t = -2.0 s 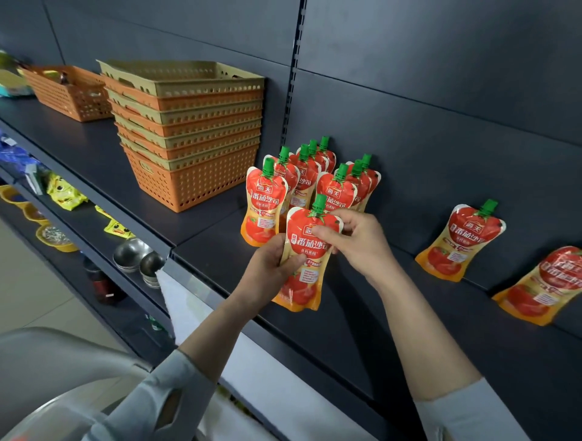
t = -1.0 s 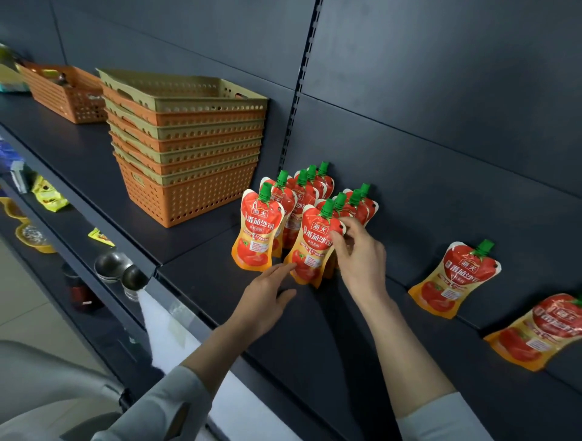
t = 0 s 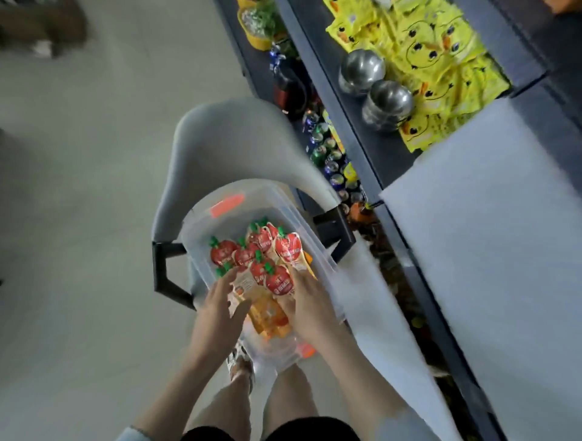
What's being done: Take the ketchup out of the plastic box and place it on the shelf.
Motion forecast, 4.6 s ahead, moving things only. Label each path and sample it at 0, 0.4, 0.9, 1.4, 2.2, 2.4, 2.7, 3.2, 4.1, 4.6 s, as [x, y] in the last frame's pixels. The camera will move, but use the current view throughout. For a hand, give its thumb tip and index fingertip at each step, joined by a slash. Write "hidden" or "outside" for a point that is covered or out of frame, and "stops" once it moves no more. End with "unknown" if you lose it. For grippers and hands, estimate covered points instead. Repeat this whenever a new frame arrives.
red ketchup pouch with green cap: [294, 256] [294, 256] [291, 265] [290, 269] [283, 273] [291, 270] [312, 269] [510, 305] outside outside
red ketchup pouch with green cap: [262, 271] [262, 271] [262, 271] [257, 268] [256, 265] [259, 267] [264, 268] [438, 276] outside outside
left hand: [250, 301]/[241, 270] [256, 285]/[242, 260] [272, 276]/[261, 253] [267, 278]/[257, 258] [261, 263]/[254, 258] [259, 261]/[250, 254] [264, 259]/[263, 251] [436, 262]/[443, 245] outside outside
right hand: [279, 292]/[290, 262] [285, 259]/[289, 227] [282, 261]/[289, 243] [292, 264]/[294, 261] [278, 272]/[285, 257] [284, 269]/[292, 255] [302, 266]/[306, 261] [554, 326]/[580, 295] outside outside

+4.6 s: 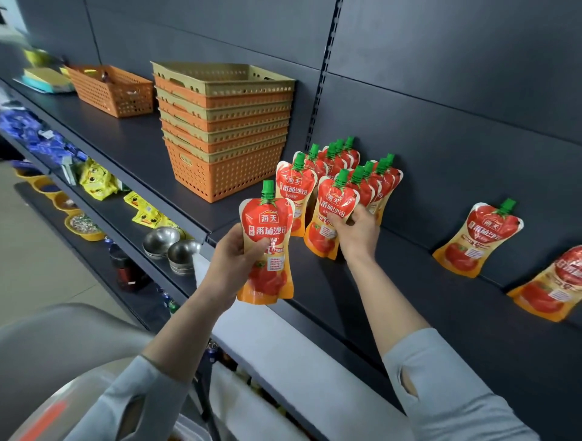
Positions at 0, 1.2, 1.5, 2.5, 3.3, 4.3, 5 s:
red ketchup pouch with green cap: [266, 248] [419, 220] [416, 209] [425, 194] stops
red ketchup pouch with green cap: hidden hidden hidden hidden [109, 435] outside outside
left hand: [268, 238]/[266, 226] [410, 184]/[423, 167] [407, 205]/[415, 176] [296, 286]/[305, 268] outside outside outside
right hand: [326, 212]/[337, 208] [437, 199]/[438, 198] [434, 190]/[433, 184] [350, 284]/[357, 264] outside/[119, 425] outside outside/[122, 429]

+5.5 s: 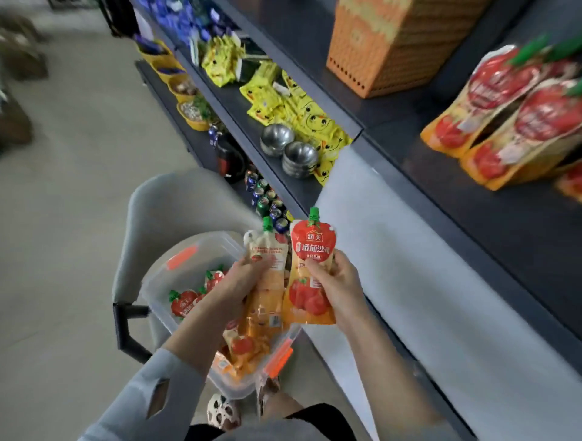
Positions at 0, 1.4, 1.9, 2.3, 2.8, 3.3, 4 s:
red ketchup pouch with green cap: [310, 270] outside outside outside stops
red ketchup pouch with green cap: [266, 277] [566, 184] [573, 182] outside outside outside outside
left hand: [277, 259]/[280, 264] outside/[572, 164] outside/[580, 165] outside outside outside [577, 223]/outside
right hand: [302, 259]/[310, 252] outside outside outside outside outside outside

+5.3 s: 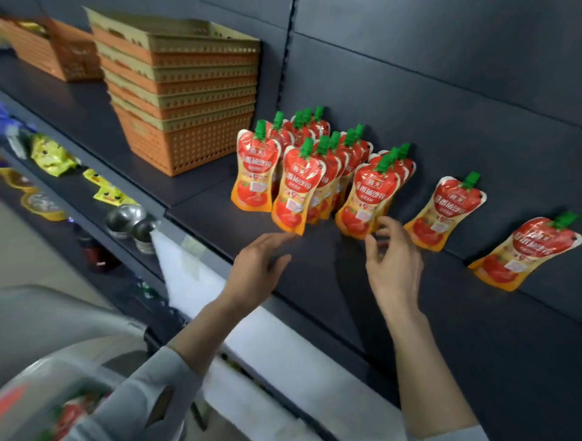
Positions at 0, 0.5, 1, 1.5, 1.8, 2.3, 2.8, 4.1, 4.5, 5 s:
red ketchup pouch with green cap: hidden hidden outside outside outside outside outside [374, 238] [363, 212] [394, 197]
red ketchup pouch with green cap: hidden hidden outside outside outside outside outside [278, 224] [281, 225] [319, 231]
left hand: [285, 257]/[292, 233] outside/[38, 419] outside outside outside outside outside [276, 213]/[273, 202] [279, 213]/[277, 203] [318, 221]/[315, 208]
right hand: [371, 238]/[379, 220] [108, 422]/[115, 401] outside outside/[124, 413] outside/[126, 426] outside/[121, 418] [72, 435]/[85, 426] [377, 215]/[380, 206] [366, 195]/[369, 191] [349, 187]/[350, 190]

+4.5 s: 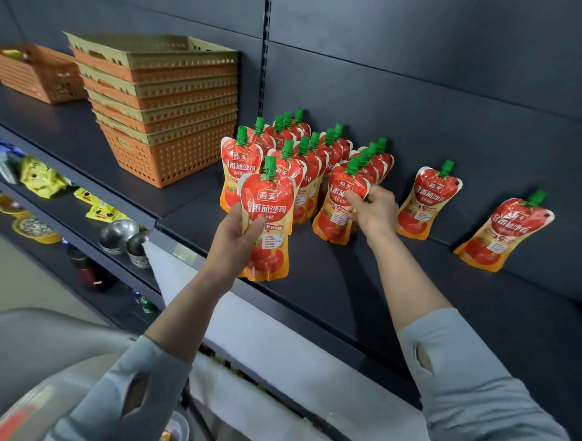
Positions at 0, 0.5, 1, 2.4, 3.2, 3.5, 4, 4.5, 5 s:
red ketchup pouch with green cap: [340, 205] [352, 187] stops
red ketchup pouch with green cap: [266, 225] [304, 228] [339, 218] hidden hidden hidden hidden hidden [338, 206]
red ketchup pouch with green cap: [86, 440] [86, 440] [86, 440] [86, 440] outside outside outside [82, 433] [199, 418]
red ketchup pouch with green cap: outside outside outside outside outside outside outside outside [135, 395]
left hand: [264, 213]/[261, 204] [302, 218]/[298, 207] [313, 254]/[309, 230] outside outside outside outside outside [134, 378]/[142, 355]
right hand: [348, 190]/[351, 187] [326, 183]/[328, 185] [352, 192]/[352, 198] outside outside outside/[120, 427] outside/[101, 430] [76, 431]/[89, 409] [210, 377]/[219, 364]

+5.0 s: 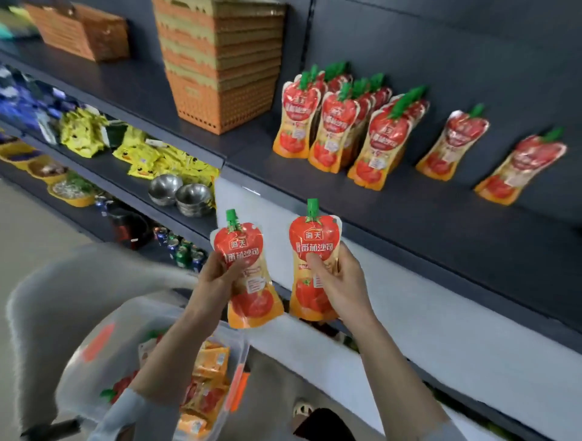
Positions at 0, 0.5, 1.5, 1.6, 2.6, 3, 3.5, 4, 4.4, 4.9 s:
red ketchup pouch with green cap: [315, 266] [457, 192] [439, 147] [442, 146] [466, 119] [466, 119] [466, 119] [466, 119] [466, 119] hidden
red ketchup pouch with green cap: [246, 273] [390, 189] [423, 170] [425, 170] [443, 168] [452, 169] [448, 145] [447, 144] [448, 145] hidden
left hand: [244, 261]/[244, 249] [388, 179]/[383, 169] [417, 165]/[412, 158] [418, 165]/[415, 156] [435, 166]/[433, 155] [437, 175]/[432, 161] [428, 188]/[415, 158] [422, 188]/[417, 165] [363, 208]/[370, 195] [193, 368]/[194, 348]
right hand: [307, 253]/[312, 245] [453, 180]/[456, 174] [441, 141]/[445, 135] [451, 132]/[454, 131] [485, 106]/[470, 118] [459, 145]/[459, 147] [456, 126]/[455, 124] [459, 135]/[464, 119] [418, 201]/[415, 189] [235, 354]/[229, 338]

